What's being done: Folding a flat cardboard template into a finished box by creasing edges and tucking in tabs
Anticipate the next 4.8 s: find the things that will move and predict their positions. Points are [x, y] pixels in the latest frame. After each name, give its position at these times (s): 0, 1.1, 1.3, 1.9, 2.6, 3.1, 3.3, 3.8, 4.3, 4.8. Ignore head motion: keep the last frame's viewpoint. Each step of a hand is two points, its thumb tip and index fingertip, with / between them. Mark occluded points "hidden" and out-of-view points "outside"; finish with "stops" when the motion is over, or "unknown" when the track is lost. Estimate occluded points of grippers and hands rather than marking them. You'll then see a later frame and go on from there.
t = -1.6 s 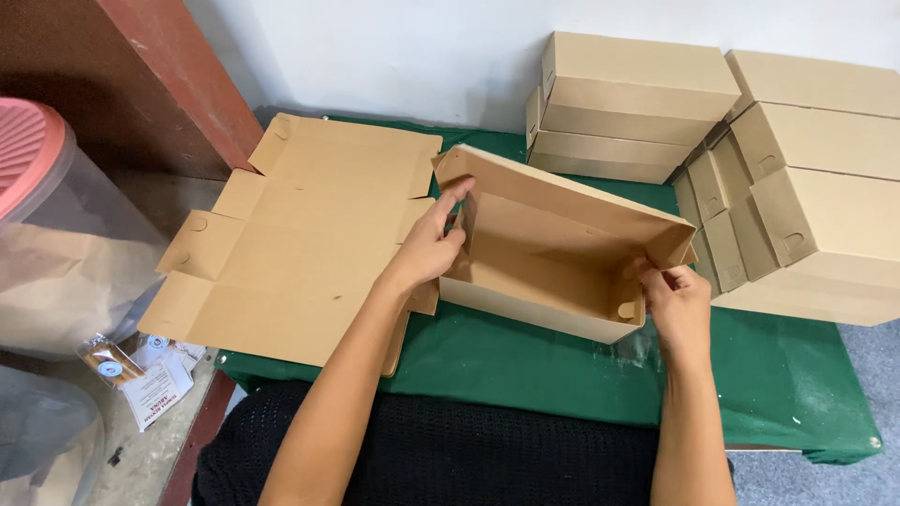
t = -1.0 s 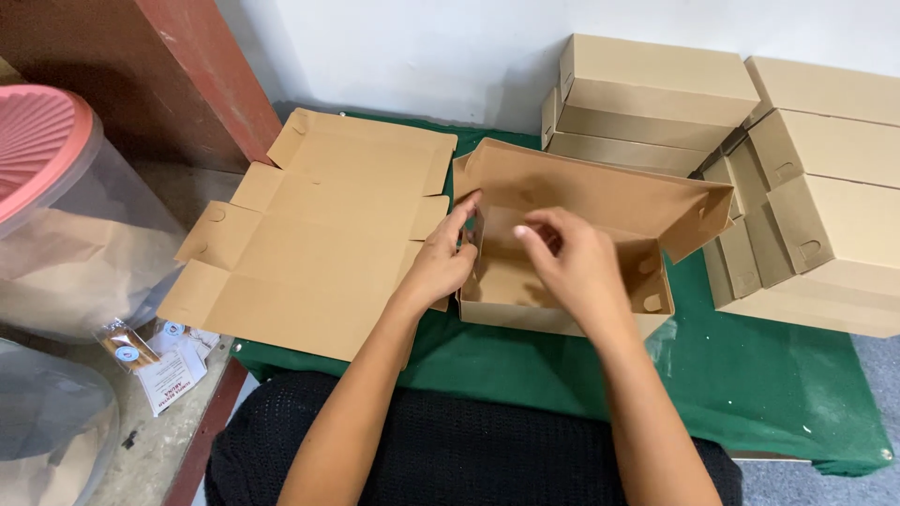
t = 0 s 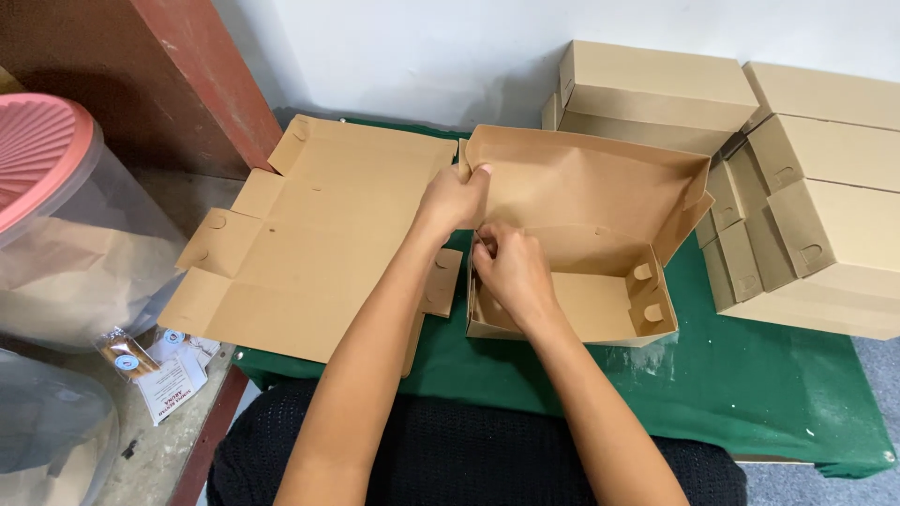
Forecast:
brown cardboard box with hinged lid: [577, 242] [582, 263] [589, 250] [588, 251] [591, 272] [589, 268] stops
left hand: [490, 172]/[484, 192] [491, 191]/[494, 191] [488, 192]/[509, 196] [502, 192]/[530, 208] [491, 227]/[459, 212] [495, 278]/[490, 256] [484, 277]/[489, 258] [479, 278]/[485, 254] [487, 276]/[488, 254] [488, 278]/[485, 253]
right hand: [475, 248]/[478, 235] [560, 227]/[573, 185] [539, 254]/[572, 176] [544, 285]/[568, 191] [546, 263]/[559, 238] [502, 246]/[504, 254] [509, 265]/[510, 275] [512, 267]/[504, 274] [506, 267]/[497, 273] [506, 265]/[495, 269]

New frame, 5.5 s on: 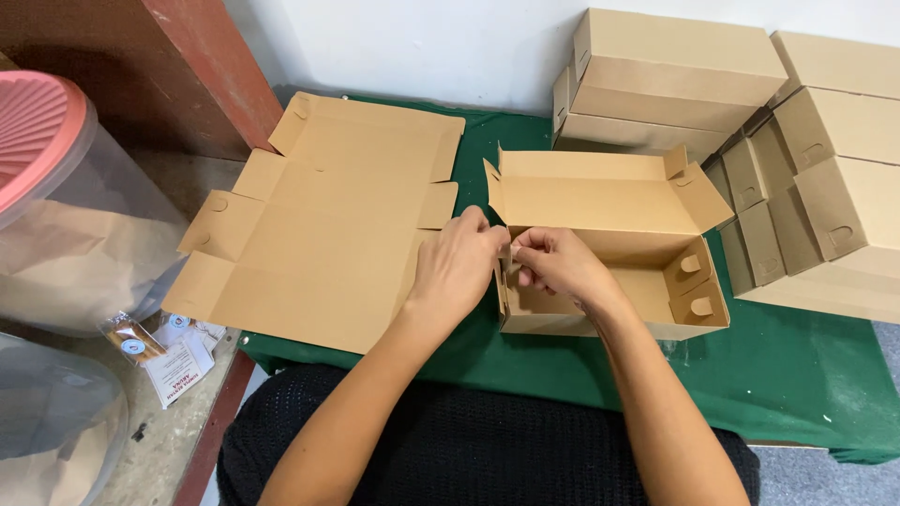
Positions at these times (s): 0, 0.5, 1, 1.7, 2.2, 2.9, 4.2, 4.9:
left hand: [491, 251]/[495, 242] [495, 239]/[498, 252] [492, 248]/[500, 256] [488, 259]/[498, 257] [491, 251]/[506, 253] [496, 286]/[508, 259] [484, 194]/[496, 203] [490, 211]/[498, 189]
right hand: [513, 253]/[511, 259] [517, 257]/[515, 265] [517, 267]/[517, 281] [495, 293]/[510, 316] [684, 252]/[701, 278] [697, 324]/[691, 306] [734, 238]/[821, 203] [496, 201]/[506, 205]

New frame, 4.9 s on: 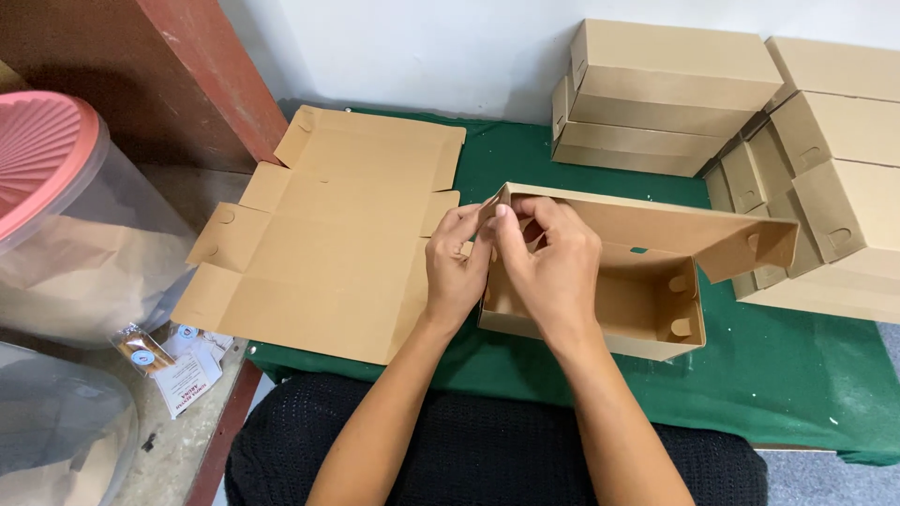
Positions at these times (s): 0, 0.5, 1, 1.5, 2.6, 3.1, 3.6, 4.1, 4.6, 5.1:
brown cardboard box with hinged lid: [607, 271] [614, 276] [613, 274] [613, 270] [619, 253] [621, 252] [614, 258] [612, 266] [594, 252] [587, 248]
left hand: [491, 220]/[498, 198] [502, 230]/[506, 226] [500, 230]/[506, 226] [503, 232]/[505, 226] [509, 233]/[514, 226] [502, 232]/[501, 225] [487, 222]/[490, 226] [499, 222]/[497, 156] [484, 190]/[502, 157] [497, 211]/[490, 154]
right hand: [496, 211]/[506, 215] [522, 235]/[526, 243] [517, 239]/[519, 247] [518, 241]/[518, 242] [527, 228]/[523, 240] [523, 228]/[516, 236] [509, 216]/[505, 227] [517, 206]/[504, 220] [582, 249]/[586, 237] [709, 237]/[724, 236]

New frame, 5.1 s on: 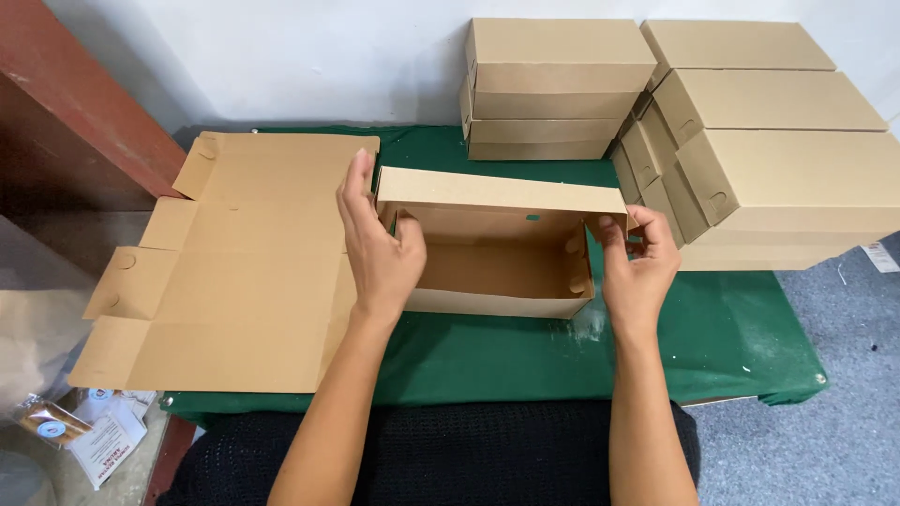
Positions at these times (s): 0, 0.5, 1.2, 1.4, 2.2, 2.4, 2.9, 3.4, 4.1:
left hand: [396, 219]/[374, 164] [627, 261]/[604, 223] [588, 229]/[594, 223] [589, 237]/[596, 228] [582, 239]/[596, 236] [587, 236]/[599, 232] [586, 236]/[589, 226] [585, 236]/[579, 249] [606, 227]/[584, 243]
right hand: [605, 216]/[618, 213] [611, 229]/[610, 224] [598, 226]/[604, 223] [603, 223]/[608, 224] [598, 227]/[603, 229] [599, 230]/[602, 225] [602, 235]/[603, 224] [593, 239]/[602, 232] [595, 242]/[606, 204]

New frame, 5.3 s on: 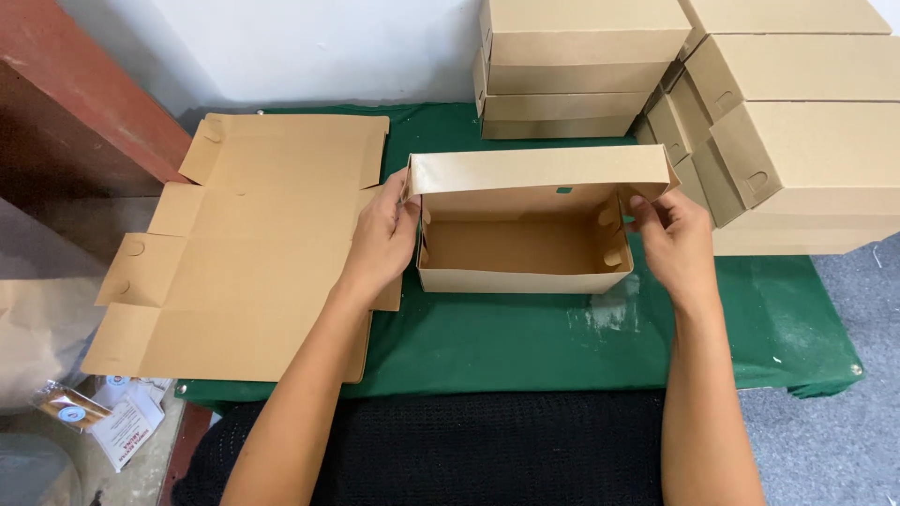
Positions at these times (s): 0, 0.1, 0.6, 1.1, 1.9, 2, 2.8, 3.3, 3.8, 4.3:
brown cardboard box with hinged lid: [532, 221] [533, 225] [533, 226] [535, 227] [533, 221] [534, 220] [529, 224] [531, 239] [529, 241] [522, 230]
left hand: [408, 205]/[421, 169] [416, 204]/[424, 169] [419, 202]/[430, 168] [441, 184]/[437, 161] [434, 180]/[427, 153] [433, 177]/[428, 151] [404, 205]/[417, 161] [405, 248]/[438, 204] [441, 296]/[441, 220] [448, 280]/[436, 201]
right hand: [631, 199]/[620, 206] [629, 204]/[623, 210] [623, 205]/[618, 208] [592, 198]/[601, 200] [578, 205]/[588, 184] [577, 206]/[588, 183] [647, 210]/[638, 218] [651, 229]/[638, 197] [635, 249]/[635, 216] [601, 271]/[635, 205]

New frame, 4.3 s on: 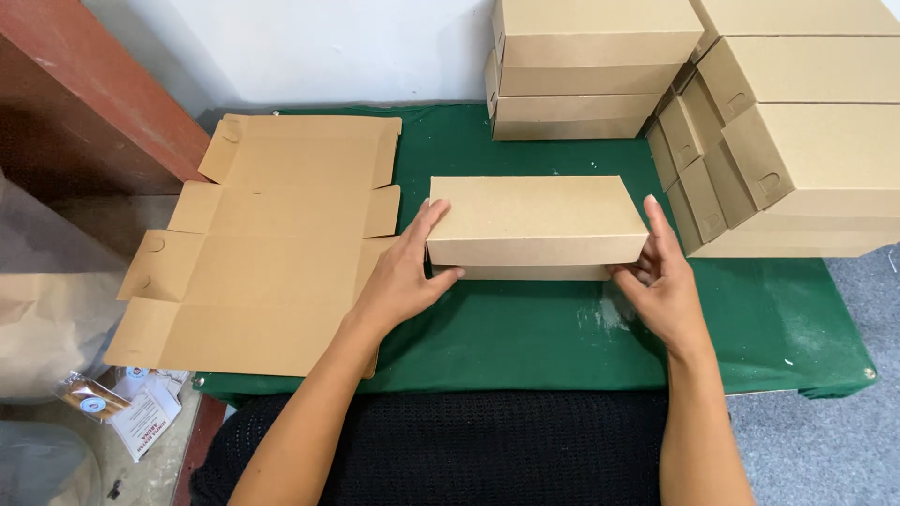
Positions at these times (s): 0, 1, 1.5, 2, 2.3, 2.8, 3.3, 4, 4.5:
brown cardboard box with hinged lid: [534, 228] [528, 218] [516, 218] [522, 212] [521, 212] [520, 212] [519, 211] [524, 209] [471, 140]
left hand: [460, 276]/[449, 199] [465, 267]/[444, 196] [486, 264]/[474, 211] [592, 236]/[609, 187] [591, 236]/[608, 187] [583, 244]/[606, 215] [486, 242]/[477, 209] [445, 240]/[434, 184] [390, 184]/[359, 120]
right hand: [613, 270]/[647, 204] [617, 249]/[638, 232] [607, 252]/[642, 230] [603, 252]/[614, 233] [604, 249]/[614, 230] [597, 251]/[607, 246] [601, 250]/[615, 223] [602, 248]/[617, 220] [554, 207]/[589, 165]

